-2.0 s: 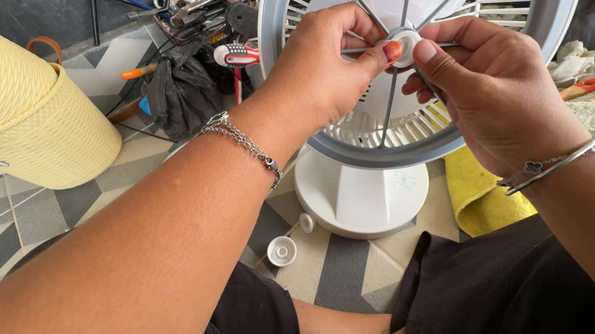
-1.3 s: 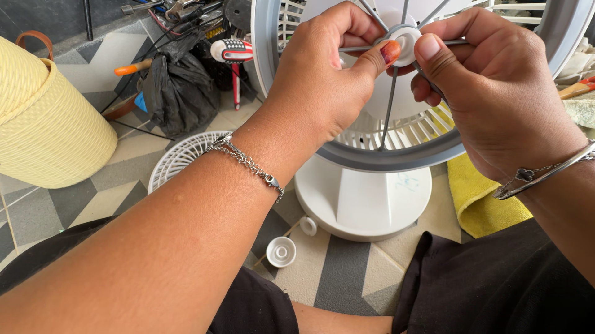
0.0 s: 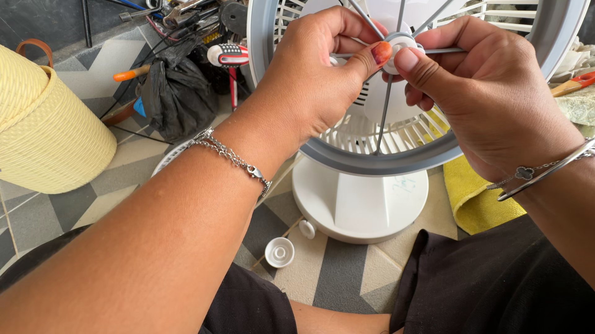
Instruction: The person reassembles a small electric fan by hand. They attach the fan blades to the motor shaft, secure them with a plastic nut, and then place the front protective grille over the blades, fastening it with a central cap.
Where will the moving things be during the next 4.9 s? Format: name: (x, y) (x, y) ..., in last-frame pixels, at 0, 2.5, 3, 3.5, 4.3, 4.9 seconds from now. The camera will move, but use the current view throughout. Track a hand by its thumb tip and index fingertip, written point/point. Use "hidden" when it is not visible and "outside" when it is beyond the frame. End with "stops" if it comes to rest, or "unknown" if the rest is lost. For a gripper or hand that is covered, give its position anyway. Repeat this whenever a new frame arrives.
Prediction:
white electric fan: (386, 113) hidden (370, 89) (387, 82) (374, 79) (377, 89)
yellow cloth: (479, 199) (479, 199) (479, 199) (479, 199) outside (551, 110)
white flanged plastic hub piece: (400, 50) hidden (389, 36) (401, 43) (387, 55) (383, 62)
white power cord: hidden (328, 116) (273, 223) stops
left hand: (390, 47)/(383, 39) (269, 186)/(244, 155) (262, 142)/(224, 116) (391, 60)/(396, 27) (384, 55)/(382, 37) (376, 68)/(369, 53)

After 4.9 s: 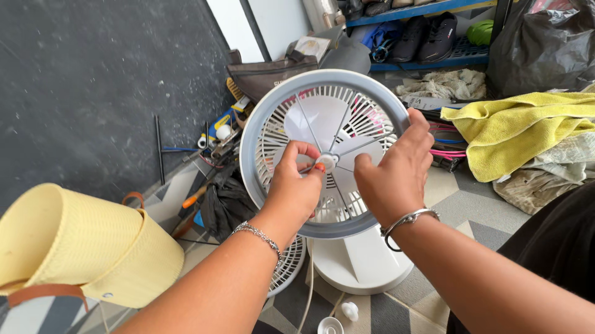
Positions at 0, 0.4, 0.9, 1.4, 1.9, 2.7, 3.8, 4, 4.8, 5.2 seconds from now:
white electric fan: (330, 176) (327, 176) (336, 179) (320, 171) (320, 171) (320, 171) (317, 176) (313, 177) (296, 187) (296, 187)
white flanged plastic hub piece: (326, 162) (324, 166) (334, 161) (327, 155) (327, 155) (327, 155) (338, 203) (334, 208) (333, 286) (338, 275)
white plastic ring nut: (350, 311) (350, 311) (350, 311) (350, 311) (350, 311) (382, 134) (343, 146) (344, 147) (382, 289) (379, 295)
left hand: (323, 167)/(317, 159) (322, 168)/(317, 164) (330, 162)/(323, 155) (284, 164)/(295, 155) (272, 254)/(277, 258) (322, 202)/(320, 196) (331, 226)/(321, 202) (329, 230)/(320, 205) (335, 304)/(323, 281) (340, 293)/(330, 272)
right hand: (367, 158)/(411, 112) (357, 185)/(364, 128) (344, 184)/(340, 147) (353, 188)/(341, 147) (322, 310)/(314, 304) (368, 144)/(371, 146) (334, 151)/(342, 152) (334, 153)/(342, 153) (364, 283)/(374, 286) (363, 292)/(374, 295)

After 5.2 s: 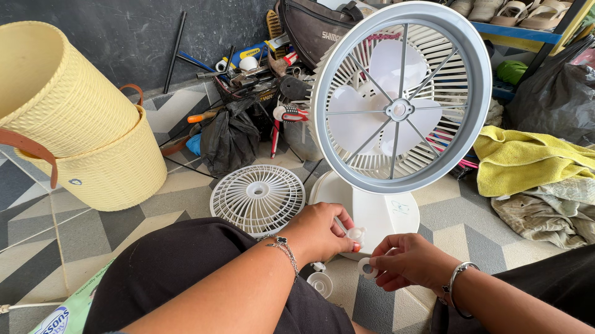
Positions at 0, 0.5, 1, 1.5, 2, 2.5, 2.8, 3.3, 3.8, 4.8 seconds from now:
white electric fan: (392, 130) (392, 130) (392, 130) (392, 130) (392, 130) (400, 139) (402, 134) (403, 136) (401, 131) (401, 130)
white flanged plastic hub piece: (355, 236) (318, 209) (323, 240) (332, 246) (338, 260) (357, 279) stops
white plastic ring nut: (367, 268) (377, 276) (388, 284) stops
small translucent plastic bushing: (318, 266) (348, 228) (387, 178) (396, 110) (404, 113) (408, 110) (413, 112) (411, 112) stops
left hand: (357, 252)/(346, 232) (324, 225)/(307, 213) (324, 259)/(313, 239) (333, 264)/(320, 242) (333, 259)/(322, 239) (405, 110)/(395, 96) (405, 111)/(409, 102) (405, 115)/(401, 102) stops
right hand: (369, 259)/(375, 265) (321, 263)/(326, 258) (397, 180)/(393, 176) (406, 114)/(408, 109) (411, 116)/(413, 118) (410, 116)/(410, 120) (409, 119)/(415, 119) (415, 115)/(417, 117) (414, 112)/(415, 117) (381, 231)/(379, 228)

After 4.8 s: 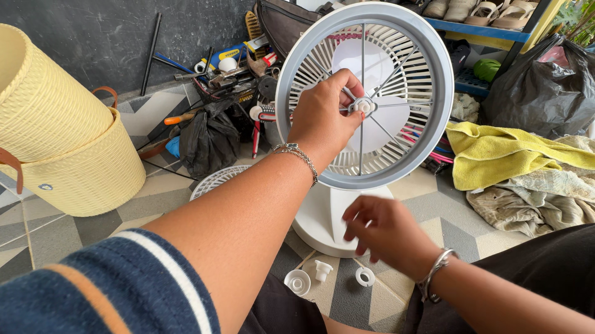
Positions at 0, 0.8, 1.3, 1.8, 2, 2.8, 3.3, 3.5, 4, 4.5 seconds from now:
white flanged plastic hub piece: (323, 270) (390, 108) (364, 107) (370, 107) (368, 106) (369, 104) (370, 97) (370, 93) (398, 103) (364, 109)
left hand: (367, 112)/(359, 98) (367, 116)/(363, 99) (361, 110)/(359, 94) (361, 110)/(356, 97) (361, 111)/(356, 98) (362, 113)/(355, 97) (362, 111)/(354, 96) (360, 113)/(353, 100) (358, 122)/(353, 111) (340, 126)/(343, 120)
right hand: (349, 224)/(348, 221) (388, 124)/(396, 112) (364, 122)/(375, 118) (361, 119)/(379, 101) (362, 117)/(376, 99) (364, 114)/(379, 99) (367, 105)/(379, 91) (364, 100)/(378, 88) (393, 113)/(403, 93) (364, 122)/(370, 104)

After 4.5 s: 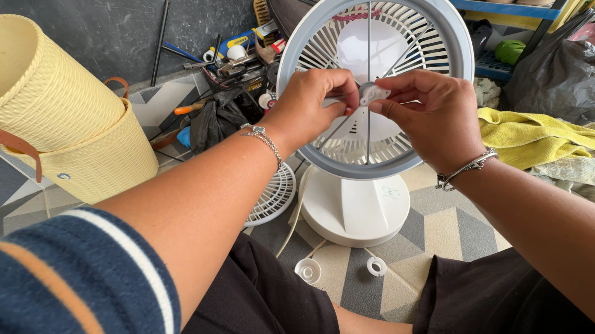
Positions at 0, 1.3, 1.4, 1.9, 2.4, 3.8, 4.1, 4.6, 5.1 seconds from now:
white flanged plastic hub piece: (374, 94) (371, 94) (372, 93) (374, 95) (374, 93) (372, 89) (377, 92) (395, 82) (348, 251)
small translucent plastic bushing: hidden hidden hidden (366, 156) (383, 140) (392, 112) (394, 223) (381, 245) (378, 251)
left hand: (349, 112)/(352, 106) (364, 98)/(359, 88) (364, 98)/(359, 88) (368, 99)/(361, 90) (367, 98)/(361, 89) (369, 82)/(372, 78) (373, 92)/(366, 85) (395, 82)/(385, 79) (343, 253)/(338, 248)
right hand: (374, 107)/(380, 89) (366, 167)/(362, 147) (366, 167)/(358, 143) (371, 155)/(369, 168) (386, 141)/(395, 150) (404, 116)/(398, 115) (399, 222)/(396, 224) (388, 242)/(388, 244) (385, 247)/(389, 250)

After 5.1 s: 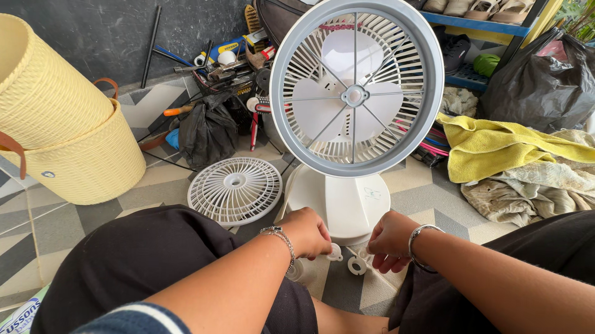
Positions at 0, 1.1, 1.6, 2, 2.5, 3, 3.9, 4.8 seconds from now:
round white front grille: (235, 187) (239, 186) (212, 178) (110, 46) (339, 68) (359, 93) (364, 97) (352, 97)
white flanged plastic hub piece: (334, 252) (318, 248) stops
left hand: (329, 254)/(324, 249) (250, 227)/(249, 192) (252, 209)/(219, 153) (189, 102)/(114, 30) (377, 158)/(374, 77) (311, 120)/(284, 59) (324, 81)/(342, 30) (281, 93)/(271, 56)
right hand: (370, 249)/(373, 252) (362, 234)/(365, 241) (361, 235)/(356, 240) (348, 203)/(343, 205) (414, 76)/(432, 51) (430, 95)/(442, 78) (382, 156)/(408, 131) (374, 173)/(384, 154)

